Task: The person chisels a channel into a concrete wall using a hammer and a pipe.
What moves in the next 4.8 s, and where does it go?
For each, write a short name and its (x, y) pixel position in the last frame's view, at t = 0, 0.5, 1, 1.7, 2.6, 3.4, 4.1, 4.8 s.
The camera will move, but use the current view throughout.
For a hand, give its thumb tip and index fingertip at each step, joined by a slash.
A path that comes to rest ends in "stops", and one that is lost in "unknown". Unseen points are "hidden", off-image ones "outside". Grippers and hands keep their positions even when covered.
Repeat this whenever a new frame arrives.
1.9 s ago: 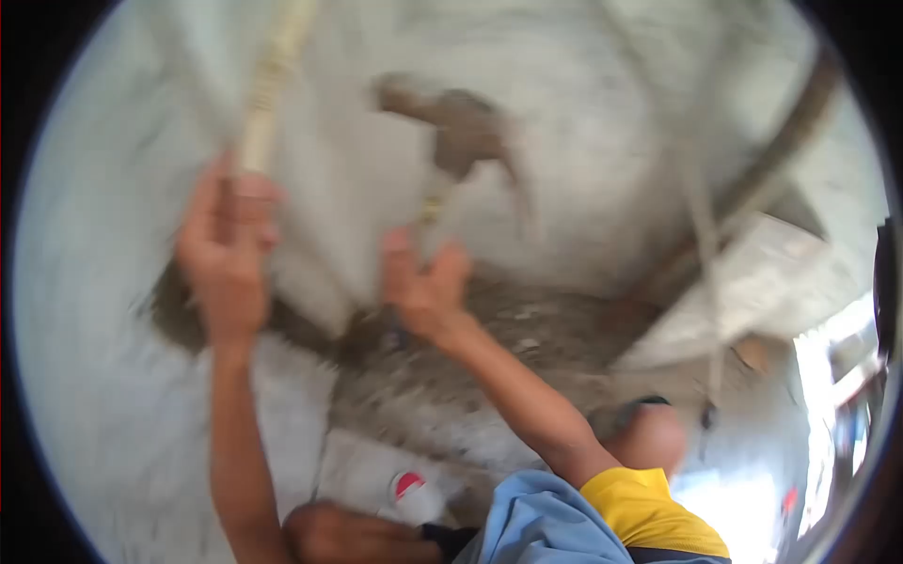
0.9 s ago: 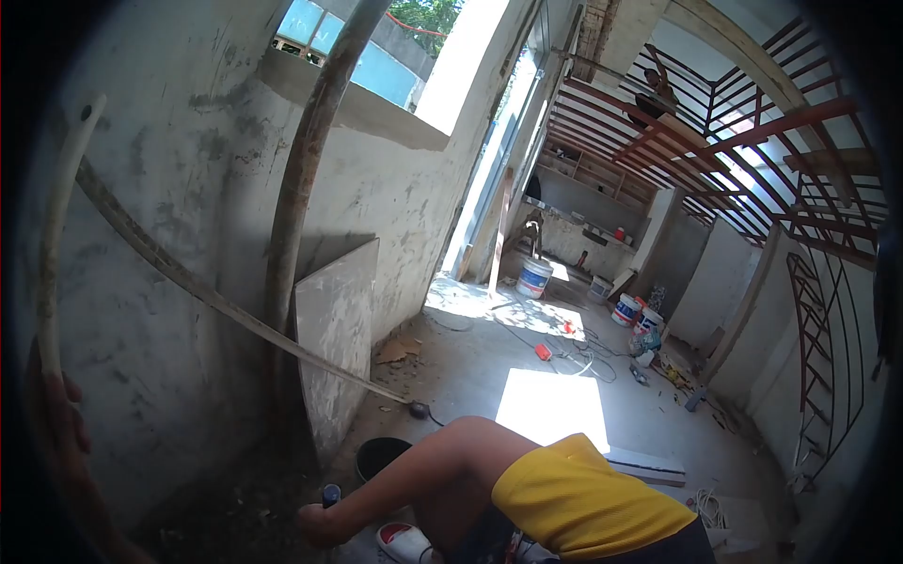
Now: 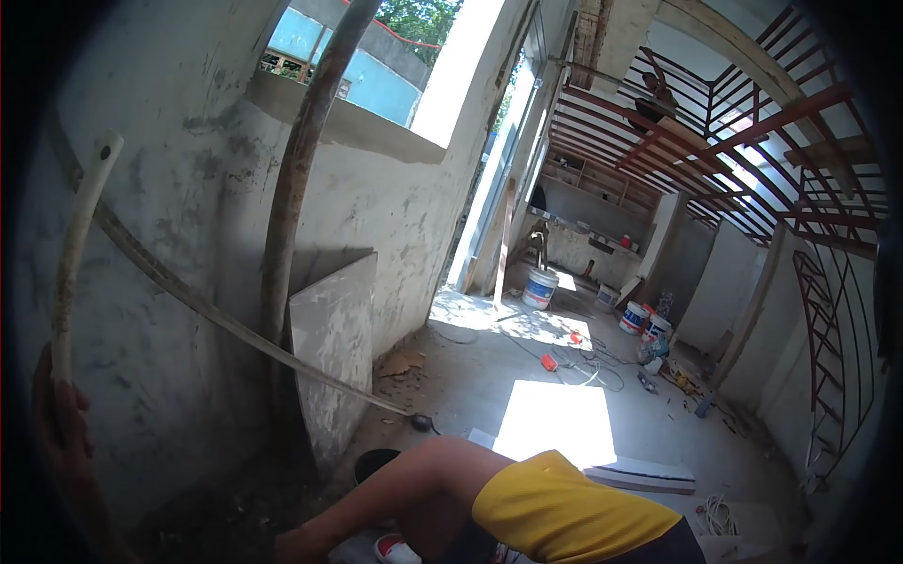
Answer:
claw hammer: hidden hidden hidden hidden hidden (326, 562) (303, 535) (181, 549)
short white pipe: (62, 338) (74, 336) (74, 332) (79, 337) (53, 351) (53, 351) (86, 408) hidden
left hand: (54, 382)/(48, 348) (64, 376)/(59, 343) (65, 373)/(58, 339) (74, 373)/(66, 337) (63, 368)/(63, 341) (72, 371)/(46, 334) (100, 426)/(77, 402) unknown
right hand: outside outside outside outside outside outside/(301, 563) (322, 543)/(310, 539) outside/(186, 556)

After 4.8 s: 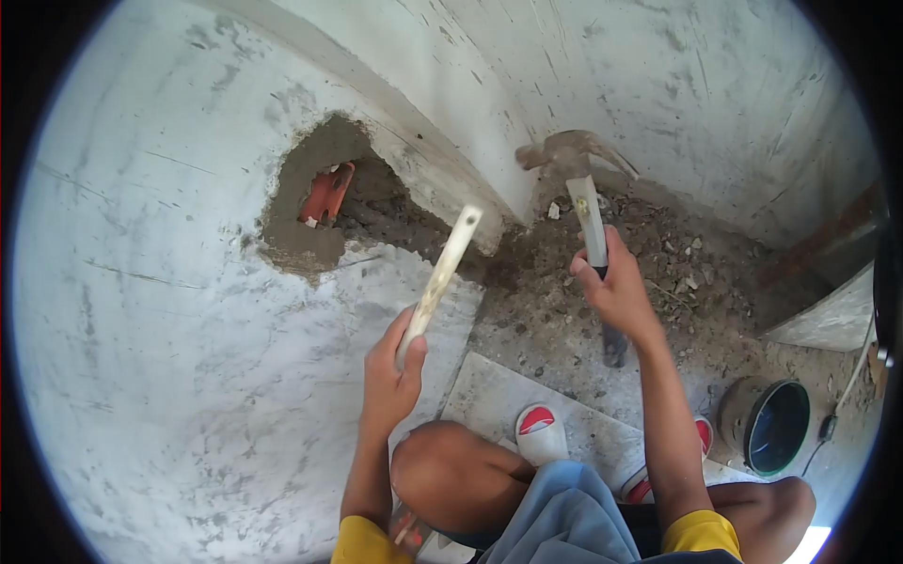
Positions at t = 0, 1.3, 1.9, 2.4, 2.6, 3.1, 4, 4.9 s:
claw hammer: (591, 233) (487, 242) (452, 252) (451, 252) (471, 240) (462, 257) (511, 250) (472, 263)
short white pipe: (425, 310) (329, 305) (326, 304) (332, 298) (331, 300) (334, 301) (399, 368) (365, 342)
left hand: (422, 339)/(416, 311) (319, 336)/(320, 303) (316, 332)/(313, 301) (315, 333)/(314, 303) (316, 334)/(316, 302) (320, 336)/(320, 303) (388, 400)/(383, 367) (362, 380)/(351, 349)
right hand: (577, 257)/(586, 241) (496, 267)/(493, 247) (465, 273)/(479, 253) (463, 289)/(480, 276) (473, 284)/(489, 271) (462, 289)/(477, 276) (476, 275)/(484, 266) (471, 289)/(473, 285)

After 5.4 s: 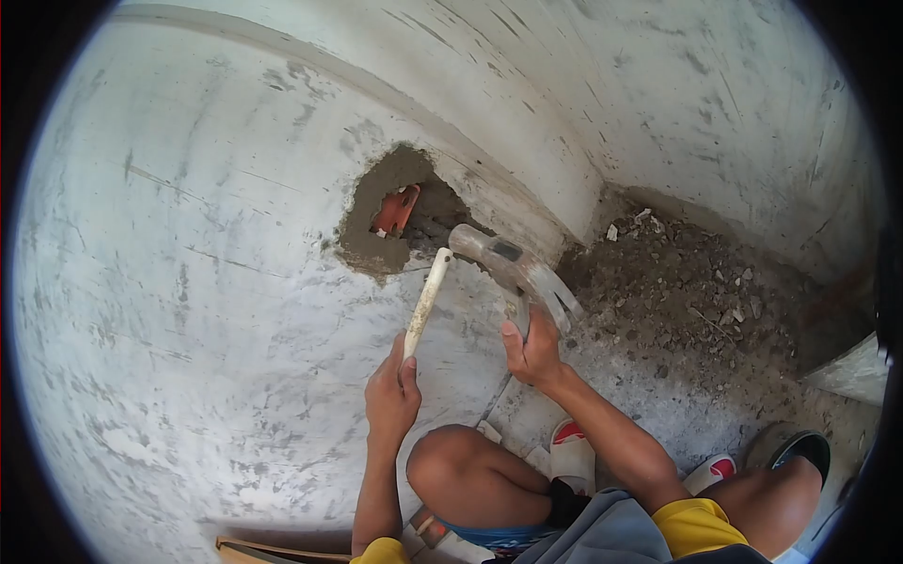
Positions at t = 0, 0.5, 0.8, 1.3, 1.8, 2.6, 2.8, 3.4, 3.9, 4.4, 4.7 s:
claw hammer: (516, 302) (530, 306) (516, 306) (506, 327) (511, 313) (498, 330) (507, 332) (511, 314) (516, 325) (521, 325) (513, 305)
right hand: (501, 326)/(512, 304) (512, 327)/(522, 306) (503, 328)/(510, 316) (498, 348)/(500, 334) (498, 342)/(509, 320) (499, 350)/(501, 340) (496, 358)/(499, 339) (498, 340)/(504, 321) (490, 345)/(495, 330) (491, 337)/(498, 318) (496, 323)/(507, 312)

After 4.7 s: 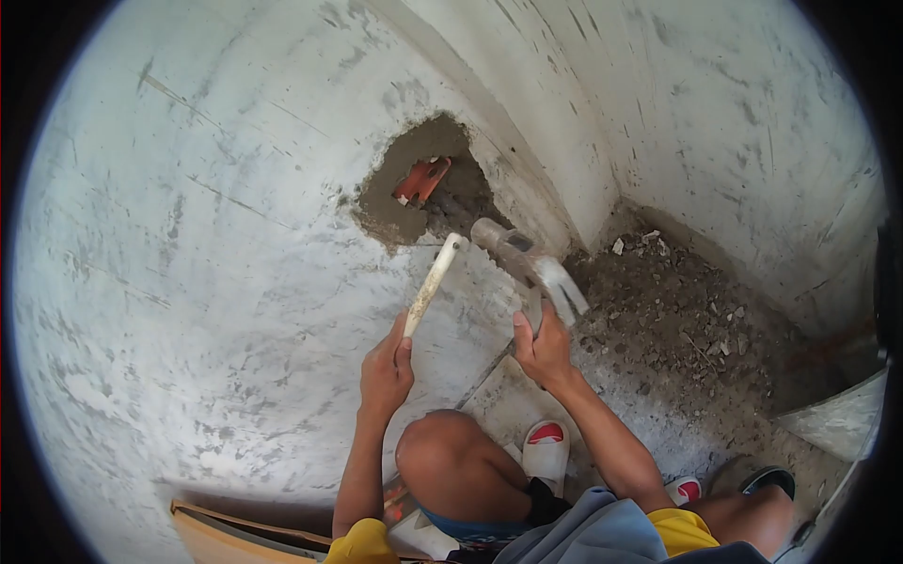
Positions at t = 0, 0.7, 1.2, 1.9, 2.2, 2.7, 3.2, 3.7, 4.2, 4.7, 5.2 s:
claw hammer: (532, 299) (546, 284) (562, 284) (525, 293) (554, 312) (577, 311) (547, 298) (518, 288) (540, 309) (514, 300) (562, 284)
short white pipe: (415, 314) (422, 306) (424, 301) (422, 302) (423, 304) (424, 299) (422, 295) (420, 293) (416, 294) (412, 292) (456, 345)
left hand: (405, 340)/(404, 310) (413, 338)/(410, 308) (412, 335)/(408, 303) (412, 333)/(408, 303) (412, 338)/(409, 308) (412, 332)/(410, 301) (411, 329)/(408, 300) (407, 323)/(407, 295) (401, 324)/(401, 298) (400, 315)/(401, 289) (441, 365)/(445, 340)
right hand: (514, 314)/(524, 305) (526, 312)/(530, 305) (542, 300)/(543, 304) (509, 309)/(513, 307) (518, 326)/(524, 311) (526, 312)/(527, 308) (538, 310)/(528, 310) (510, 303)/(514, 308) (511, 318)/(513, 315) (515, 312)/(514, 309) (521, 297)/(541, 294)

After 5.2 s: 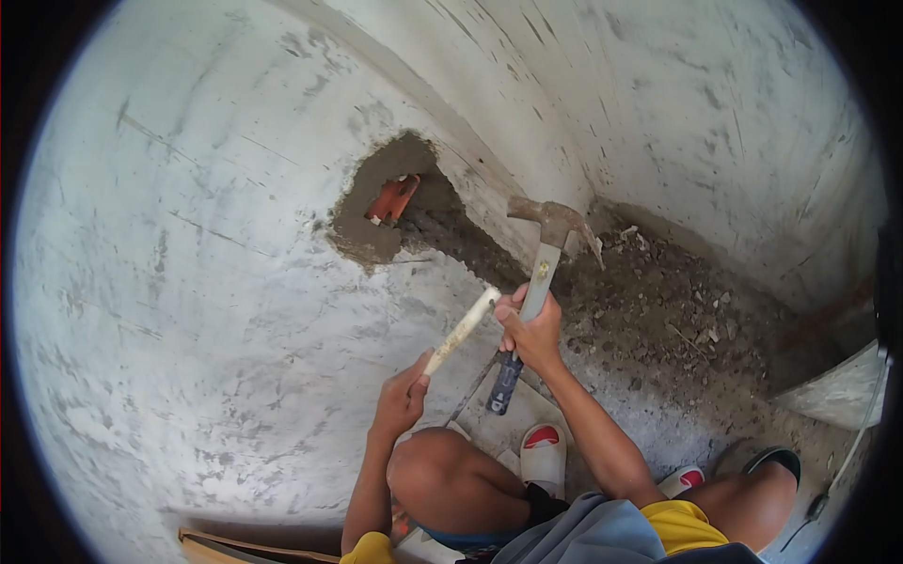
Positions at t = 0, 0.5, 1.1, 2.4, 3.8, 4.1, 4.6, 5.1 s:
claw hammer: (536, 289) (523, 279) (501, 244) (470, 282) (709, 430) (675, 429) (680, 412) (684, 417)
short white pipe: (439, 357) (378, 312) (362, 285) (373, 308) (567, 122) (593, 89) (544, 82) (531, 49)
left hand: (425, 377)/(428, 353) (368, 344)/(367, 317) (347, 308)/(354, 283) (364, 334)/(366, 305) outside/(583, 10) (608, 19)/(641, 34) (563, 2)/(609, 20) outside
right hand: (496, 305)/(517, 300) (526, 275)/(510, 291) (495, 274)/(499, 263) (473, 292)/(486, 284) (695, 442)/(701, 428) (685, 421)/(693, 409) (675, 411)/(686, 384) (671, 417)/(680, 393)

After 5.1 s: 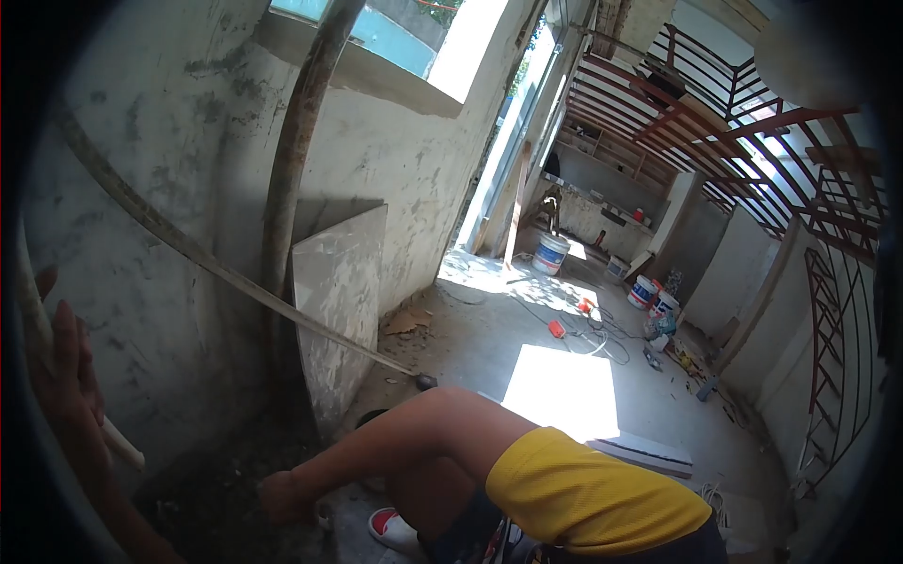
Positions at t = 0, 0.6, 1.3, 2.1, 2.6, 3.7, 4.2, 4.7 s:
claw hammer: (310, 508) (289, 510) (292, 512) (294, 513) hidden (308, 515) (264, 489) (196, 489)
short white pipe: (54, 360) (62, 306) (75, 406) (65, 339) (83, 325) (126, 312) (112, 347) outside
left hand: (61, 304)/(56, 274) (89, 324)/(92, 296) (56, 319)/(67, 328) (106, 329)/(97, 329) (124, 315)/(115, 335) (145, 352)/(139, 304) (124, 375)/(110, 362) outside
right hand: (310, 519)/(291, 510) (276, 515)/(265, 506) (282, 520)/(264, 507) (272, 517)/(259, 506) (269, 516)/(254, 505) (314, 504)/(304, 500) (272, 495)/(269, 489) (194, 511)/(201, 513)

